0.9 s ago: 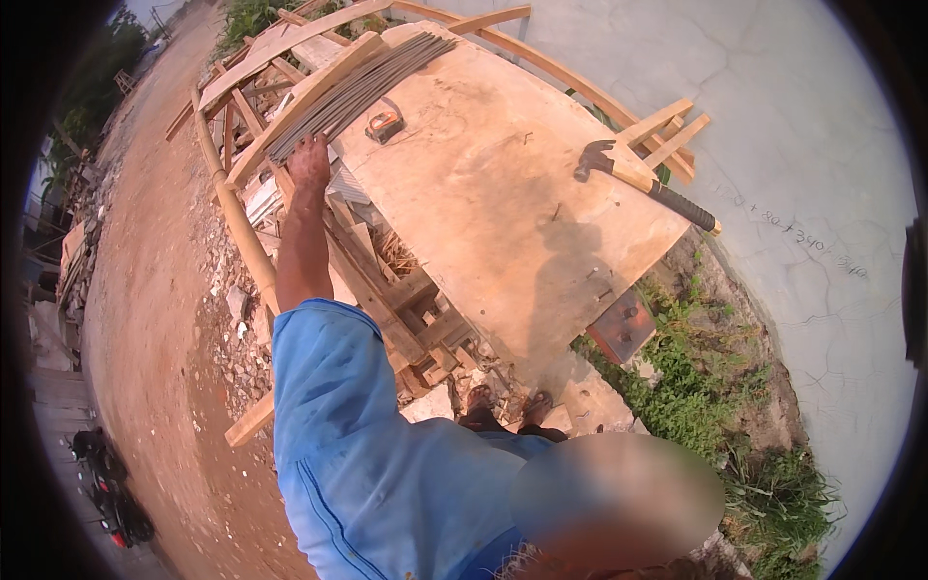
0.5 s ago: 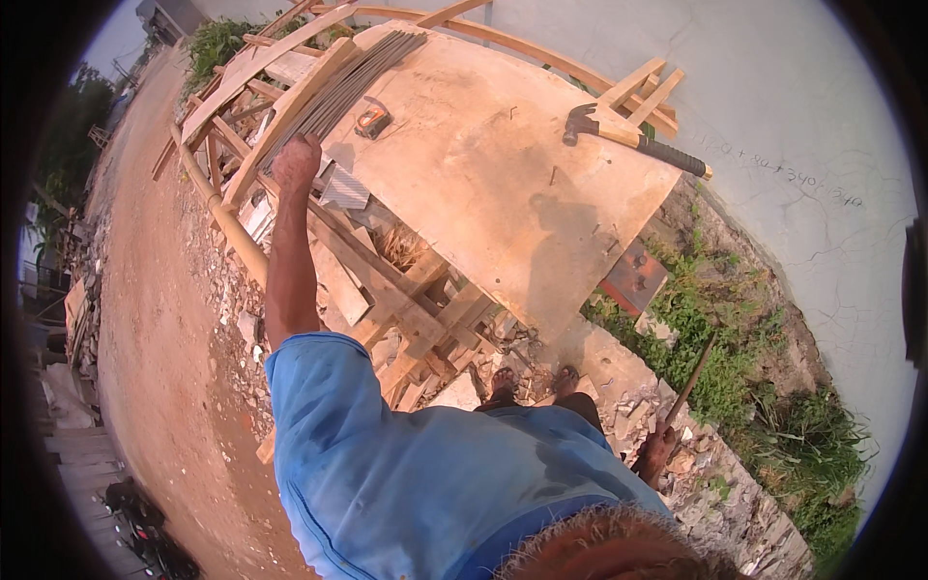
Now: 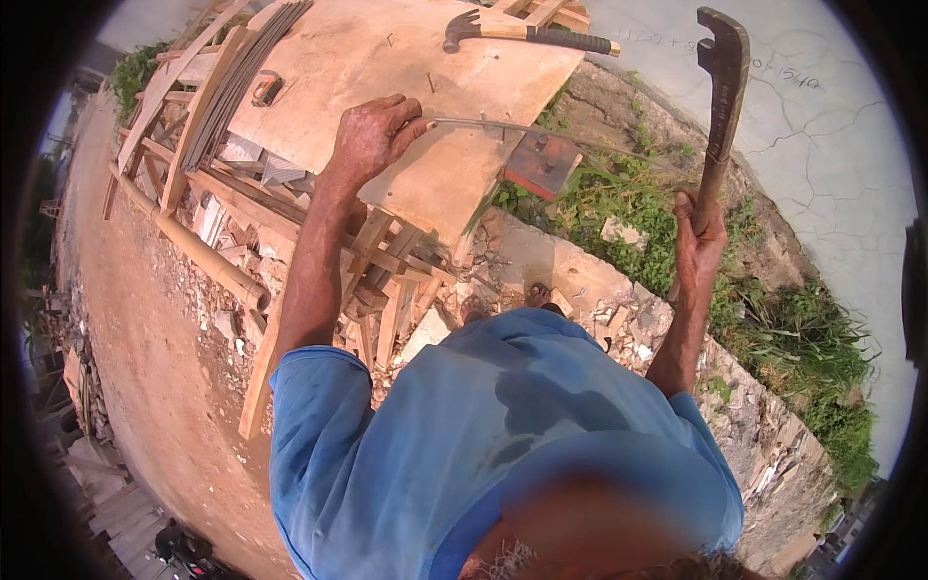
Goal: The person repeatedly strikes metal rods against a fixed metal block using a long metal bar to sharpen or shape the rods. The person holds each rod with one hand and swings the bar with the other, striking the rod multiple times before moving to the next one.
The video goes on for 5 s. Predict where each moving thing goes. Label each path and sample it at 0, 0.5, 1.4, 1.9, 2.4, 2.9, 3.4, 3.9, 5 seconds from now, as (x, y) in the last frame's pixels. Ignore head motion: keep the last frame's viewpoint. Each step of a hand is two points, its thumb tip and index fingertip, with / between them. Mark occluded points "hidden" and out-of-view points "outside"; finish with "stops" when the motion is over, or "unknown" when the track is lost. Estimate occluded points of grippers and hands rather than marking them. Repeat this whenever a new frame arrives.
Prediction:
long metal bending bar with notched head: (718, 152) (625, 159) (641, 184) (637, 197) (645, 199) (658, 164) (657, 166) (664, 172) (618, 316)
thin steel rod: (551, 135) (570, 156) (563, 167) (569, 182) (573, 191) (577, 198) (576, 203) (575, 189) (550, 187)
left hand: (428, 122)/(411, 116) (489, 111)/(480, 95) (499, 144)/(476, 112) (517, 140)/(480, 102) (513, 138)/(476, 101) (513, 141)/(473, 101) (498, 129)/(460, 115) (649, 289)/(656, 310) (457, 280)/(466, 289)
right hand: (680, 198)/(684, 189) (633, 212)/(631, 210) (630, 224)/(628, 229) (624, 233)/(620, 236) (674, 225)/(680, 237) (670, 170)/(682, 169) (663, 171)/(673, 167) (664, 180)/(681, 182) (611, 301)/(620, 323)

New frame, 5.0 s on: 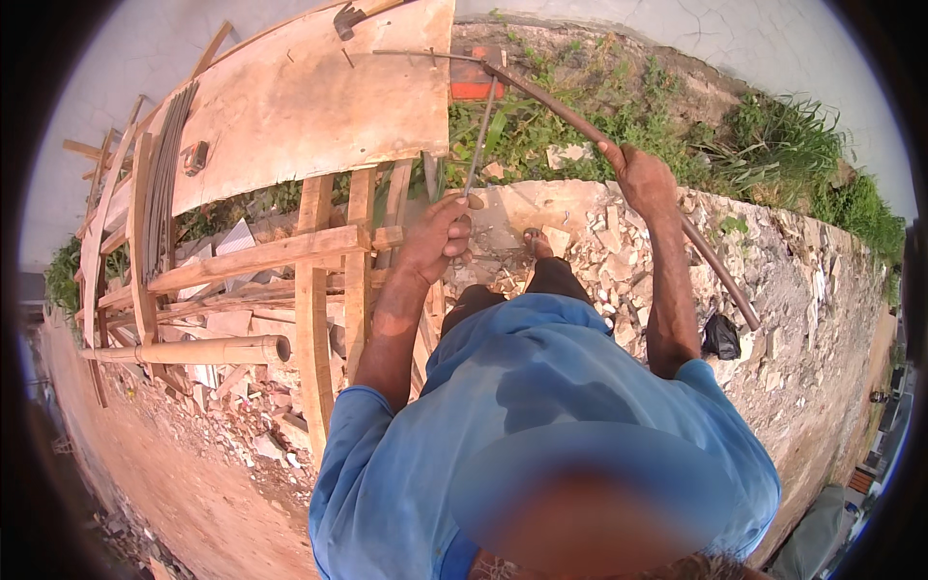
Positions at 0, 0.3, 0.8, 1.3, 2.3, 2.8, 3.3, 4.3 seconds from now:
long metal bending bar with notched head: (619, 157) (622, 168) (606, 168) (605, 171) (567, 64) (540, 55) (530, 59) (510, 61)
thin steel rod: (492, 99) (488, 98) (484, 105) (479, 106) (513, 52) (486, 84) (485, 98) (472, 101)
left hand: (465, 201)/(478, 206) (460, 194)/(476, 199) (453, 202)/(471, 210) (441, 197)/(458, 207) (530, 132)/(520, 125) (404, 92)/(395, 88) (420, 119)/(410, 117) (412, 113)/(404, 111)
right hand: (605, 142)/(624, 166) (602, 146)/(617, 168) (597, 161)/(609, 178) (594, 158)/(606, 181) (538, 76)/(526, 77) (521, 68)/(523, 74) (522, 77)/(524, 82) (505, 78)/(511, 83)

